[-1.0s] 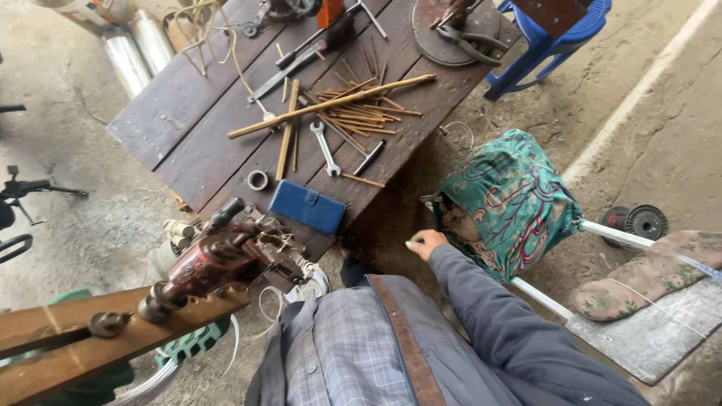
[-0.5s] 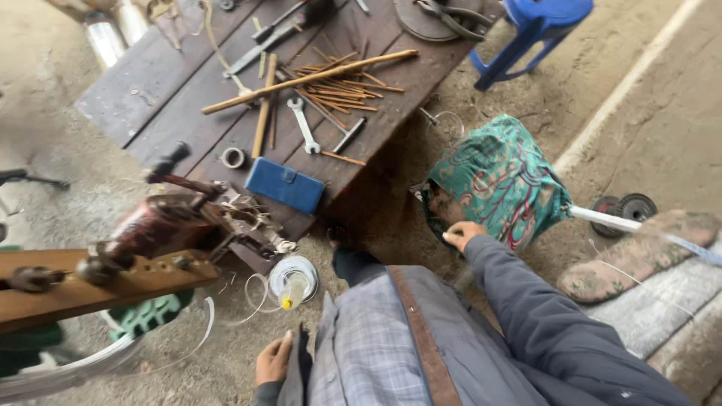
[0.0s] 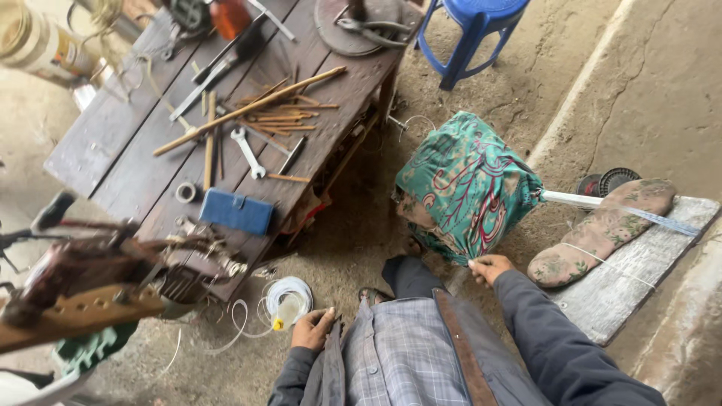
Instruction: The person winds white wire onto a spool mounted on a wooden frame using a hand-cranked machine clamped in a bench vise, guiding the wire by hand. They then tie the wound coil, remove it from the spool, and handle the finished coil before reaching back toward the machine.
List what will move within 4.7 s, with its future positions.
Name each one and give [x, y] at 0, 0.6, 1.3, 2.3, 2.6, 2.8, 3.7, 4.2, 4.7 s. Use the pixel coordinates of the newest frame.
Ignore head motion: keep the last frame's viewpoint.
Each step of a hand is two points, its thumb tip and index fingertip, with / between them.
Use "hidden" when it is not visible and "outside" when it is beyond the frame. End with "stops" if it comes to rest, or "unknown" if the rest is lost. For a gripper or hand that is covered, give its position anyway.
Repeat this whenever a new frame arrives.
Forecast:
short white tie wire: [422, 117] [422, 117] [433, 128] [418, 209] [391, 239] [363, 291] [151, 255] [180, 269] [149, 260]
left hand: [342, 294]/[343, 300] [427, 136]/[412, 139] [447, 123]/[437, 105] [423, 189]/[428, 174] [382, 244]/[376, 230] [343, 318]/[334, 306] [50, 350]/[45, 328] [77, 331]/[88, 313] outside/[3, 300]
right hand: [451, 250]/[452, 254] [470, 133]/[486, 126] [487, 87]/[495, 81] [445, 178]/[439, 165] [384, 243]/[376, 237] [351, 314]/[345, 307] [93, 314]/[94, 307] [126, 313]/[113, 308] [68, 361]/[64, 350]

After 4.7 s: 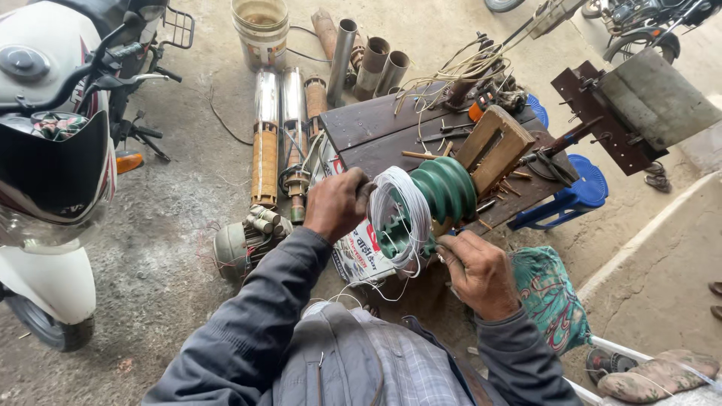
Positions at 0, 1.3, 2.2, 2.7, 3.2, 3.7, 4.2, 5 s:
short white tie wire: [404, 220] [406, 214] [430, 199] [416, 194] [416, 194] [416, 190] [412, 199] [427, 193]
left hand: [373, 185]/[363, 187] [383, 174]/[374, 188] [423, 204]/[425, 195] [410, 200]/[415, 197] [410, 195]/[409, 191] [411, 195]/[415, 193] [377, 198]/[370, 196] [413, 198]/[410, 196]
right hand: [441, 249]/[443, 241] [439, 238]/[438, 232] [440, 201]/[445, 192] [433, 201]/[436, 188] [429, 198]/[428, 189] [432, 195]/[423, 183] [451, 205]/[457, 207] [444, 200]/[445, 207]

